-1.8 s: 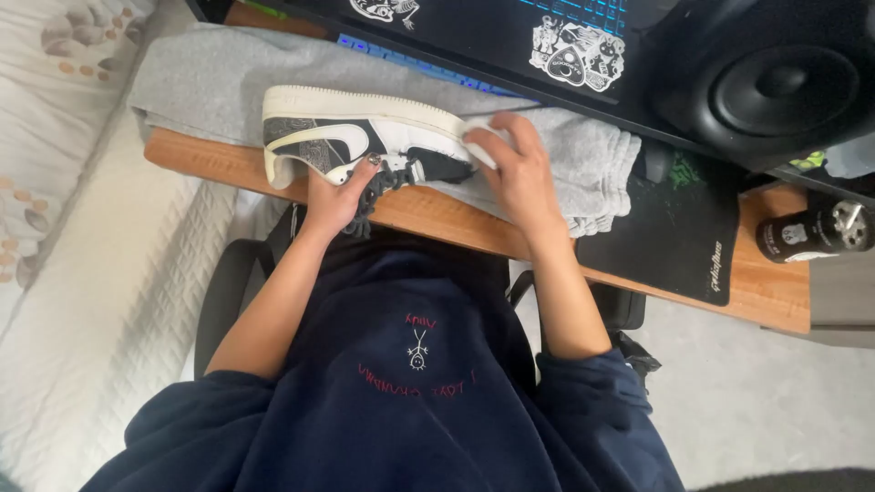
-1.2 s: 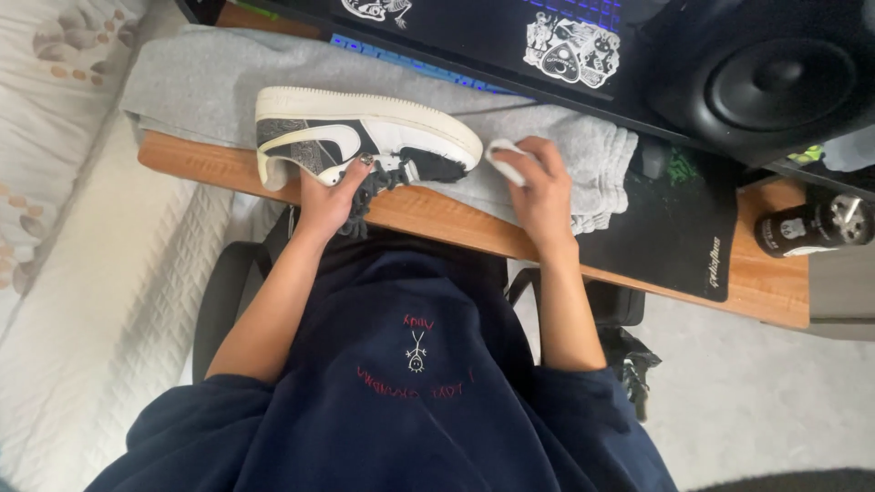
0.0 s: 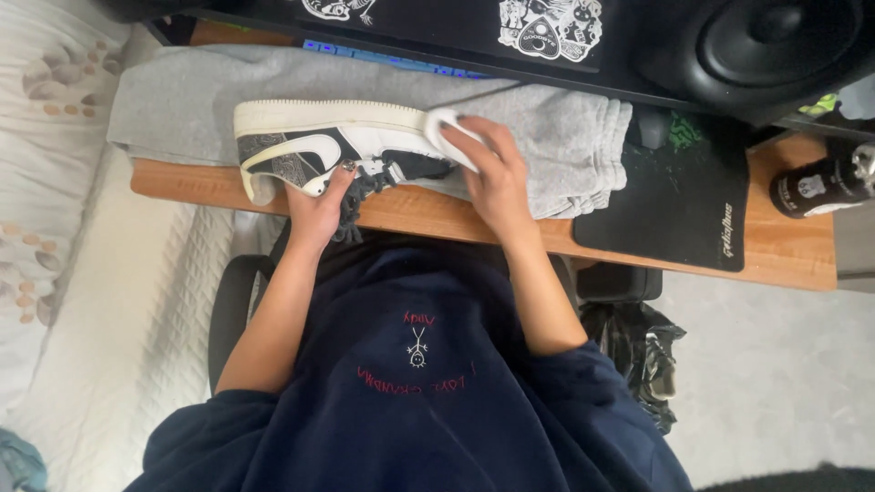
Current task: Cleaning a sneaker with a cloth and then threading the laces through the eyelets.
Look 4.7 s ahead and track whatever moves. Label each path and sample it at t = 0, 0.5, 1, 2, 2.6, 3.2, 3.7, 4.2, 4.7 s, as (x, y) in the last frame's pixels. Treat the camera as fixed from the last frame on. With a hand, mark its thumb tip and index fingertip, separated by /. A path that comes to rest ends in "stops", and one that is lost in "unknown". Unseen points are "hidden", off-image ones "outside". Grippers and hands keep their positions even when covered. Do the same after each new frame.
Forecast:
black and white sneaker: (349, 145) (345, 146) (346, 144) (348, 144) (336, 137) (360, 155) (370, 130) (368, 124) (370, 122)
crumpled white cloth: (448, 137) (483, 140) (474, 169) (520, 172) (513, 179) (494, 177) (472, 179) (485, 152) (497, 136)
dark shoelace: (360, 190) (360, 190) (360, 190) (350, 179) (310, 145) (363, 125) (383, 94) stops
left hand: (357, 169)/(327, 138) (351, 168)/(315, 136) (353, 164)/(315, 132) (357, 186)/(344, 169) (316, 157)/(292, 142) (367, 133)/(359, 128) (364, 92)/(350, 93) (371, 85)/(357, 91) (367, 87)/(355, 87)
right hand: (461, 147)/(444, 133) (497, 156)/(485, 134) (492, 186)/(466, 162) (532, 187)/(539, 149) (515, 188)/(531, 153) (494, 176)/(500, 150) (469, 186)/(475, 170) (485, 156)/(486, 149) (504, 134)/(505, 133)

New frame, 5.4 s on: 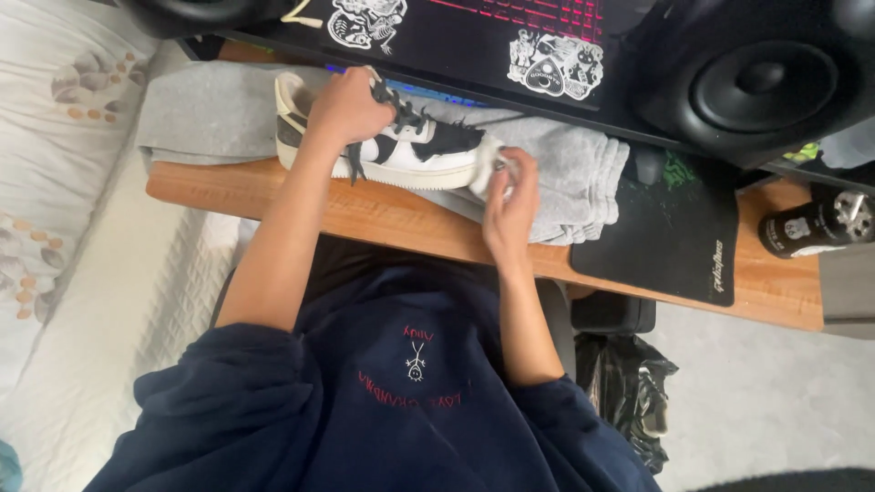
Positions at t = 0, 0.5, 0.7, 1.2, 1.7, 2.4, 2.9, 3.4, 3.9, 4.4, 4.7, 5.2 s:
crumpled white cloth: (489, 165) (494, 179) (506, 168) (473, 186) (478, 180) (513, 157) (466, 184) (500, 165) (409, 184) (475, 166) (432, 171) (464, 176)
left hand: (378, 112)/(373, 108) (380, 112)/(375, 99) (381, 111)/(376, 99) (379, 111)/(372, 100) (379, 111)/(375, 103) (380, 112)/(374, 95) (379, 112)/(374, 95) (373, 116)/(369, 94) (376, 113)/(369, 91) (379, 114)/(365, 89) stops
right hand: (503, 170)/(502, 154) (493, 182)/(500, 170) (505, 166)/(509, 157) (463, 185)/(469, 166) (468, 185)/(471, 165) (507, 161)/(507, 146) (464, 188)/(465, 167) (490, 169)/(499, 157) (405, 196)/(406, 174) (463, 169)/(476, 167) (420, 185)/(434, 176) (449, 181)/(466, 173)

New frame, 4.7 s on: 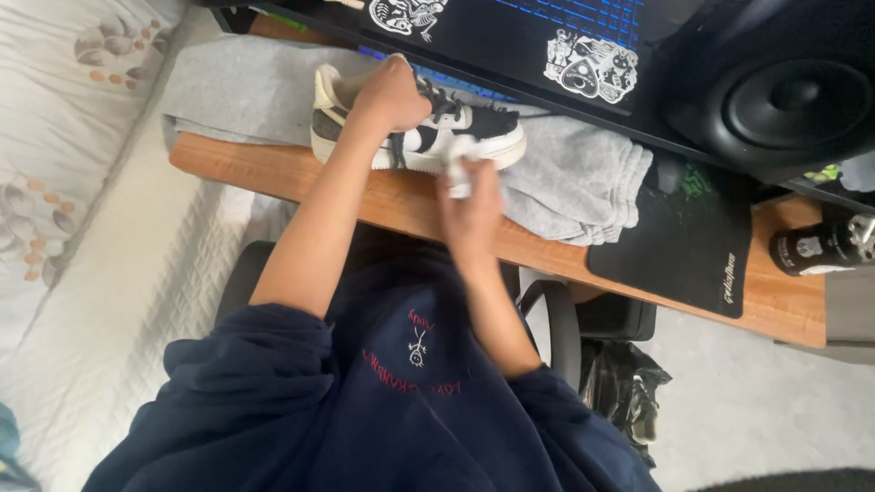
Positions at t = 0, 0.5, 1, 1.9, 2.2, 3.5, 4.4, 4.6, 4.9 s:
crumpled white cloth: (461, 164) (493, 171) (485, 163) (532, 159) (544, 149) (530, 169) (538, 160) (523, 177) (524, 172)
right hand: (447, 176)/(462, 169) (477, 175)/(495, 168) (473, 171)/(486, 161) (523, 162)/(529, 156) (538, 148)/(539, 141) (522, 167)/(520, 156) (532, 160)/(528, 146) (517, 178)/(521, 166) (514, 178)/(526, 170)

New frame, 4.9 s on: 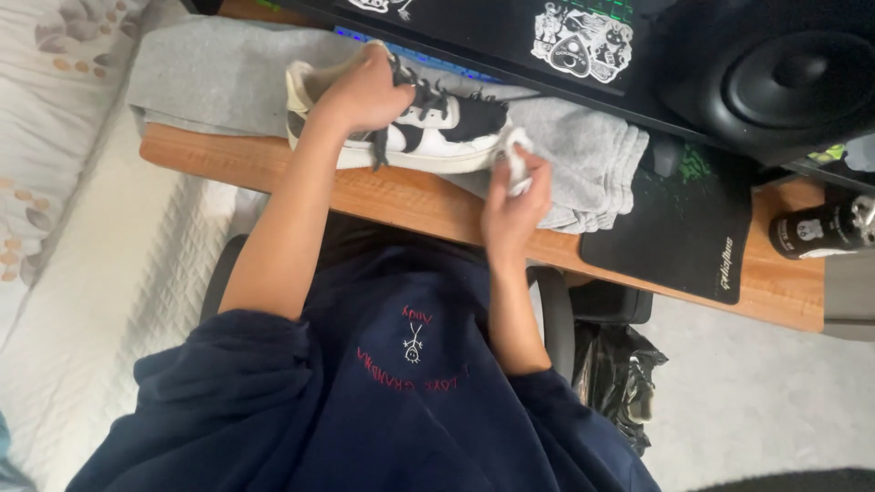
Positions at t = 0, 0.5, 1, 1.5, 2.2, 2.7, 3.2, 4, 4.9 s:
black and white sneaker: (399, 122) (397, 121) (397, 122) (395, 131) (416, 135) (426, 122) (426, 122) (422, 163) (412, 134)
crumpled white cloth: (515, 157) (518, 159) (511, 167) (517, 193) (566, 171) (565, 171) (522, 208) (520, 247) (581, 212)
dark shoelace: (421, 94) (421, 94) (421, 94) (401, 115) (411, 121) (432, 112) (432, 112) (429, 156) (415, 105)
folded gray sweatpants: (390, 116) (390, 116) (390, 116) (390, 116) (390, 116) (390, 116) (390, 123) (384, 151) (382, 148)
left hand: (404, 88)/(372, 46) (404, 77)/(375, 50) (403, 84)/(377, 55) (377, 99)/(375, 107) (375, 101)/(389, 98) (316, 85)/(334, 77) (322, 135)/(320, 130) (387, 190)/(375, 156) (390, 128)/(393, 107)
right hand: (505, 163)/(517, 155) (512, 162)/(522, 154) (509, 170)/(513, 154) (513, 191)/(509, 177) (571, 173)/(571, 162) (577, 178)/(578, 164) (504, 211)/(522, 190) (493, 251)/(503, 216) (575, 201)/(587, 186)

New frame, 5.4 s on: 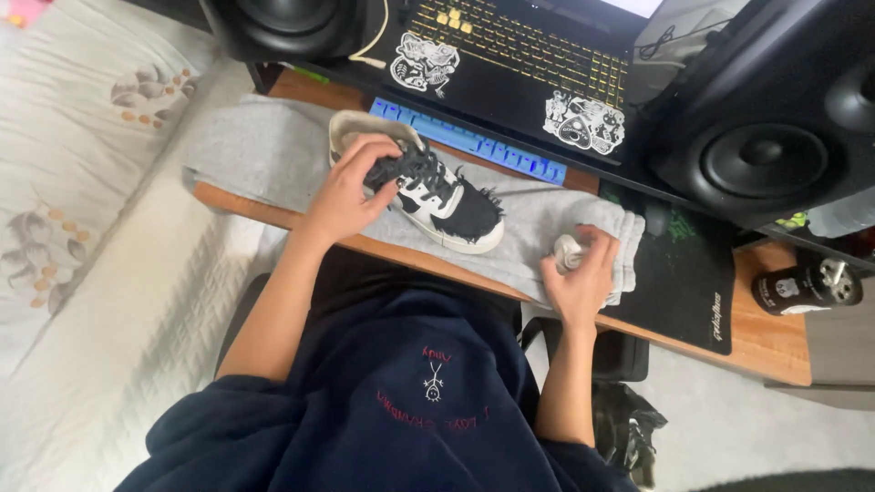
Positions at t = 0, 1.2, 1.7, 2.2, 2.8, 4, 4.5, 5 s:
crumpled white cloth: (570, 251) (581, 236) stops
dark shoelace: (414, 167) (422, 183) (417, 180) (454, 164) (443, 180) (446, 181) (459, 183) (424, 164)
left hand: (393, 184)/(397, 157) (404, 237)/(414, 223) (381, 196)/(375, 148) (396, 166)/(401, 148) (399, 176)/(408, 165) (410, 182)/(402, 174) (408, 181)/(399, 169) (391, 157)/(401, 157)
right hand: (549, 259)/(580, 232) (418, 225)/(405, 200) (442, 182)/(432, 171) (520, 154)/(507, 141) (573, 216)/(561, 179) (530, 164)/(514, 151) (645, 187)/(645, 181) (401, 199)/(397, 184)

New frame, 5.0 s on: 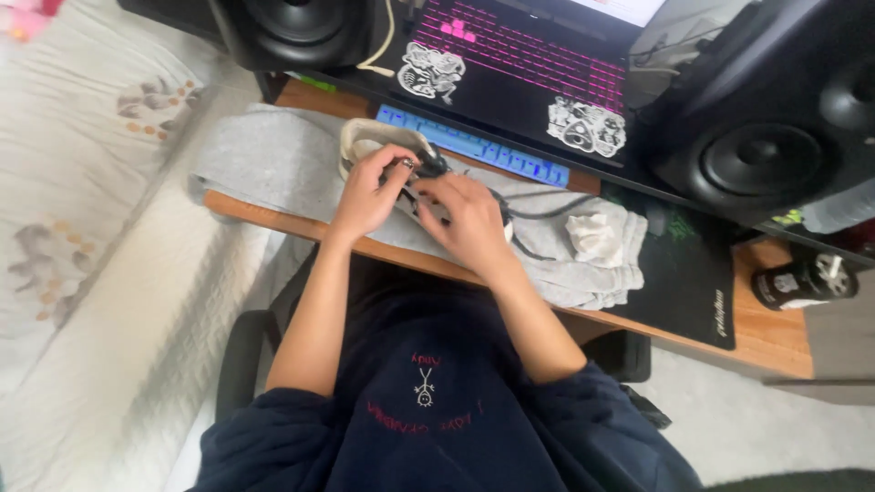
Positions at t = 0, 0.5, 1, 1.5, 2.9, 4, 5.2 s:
dark shoelace: (437, 169) (426, 172) (419, 173) (418, 175) (433, 172) (424, 176) (434, 172)
left hand: (409, 162)/(418, 163) (407, 170)/(403, 167) stops
right hand: (418, 203)/(415, 189) (428, 181)/(430, 180) (414, 187)/(415, 169) (418, 180)/(419, 183) (433, 185)/(450, 208) (402, 200)/(434, 204) (449, 177)/(452, 194)

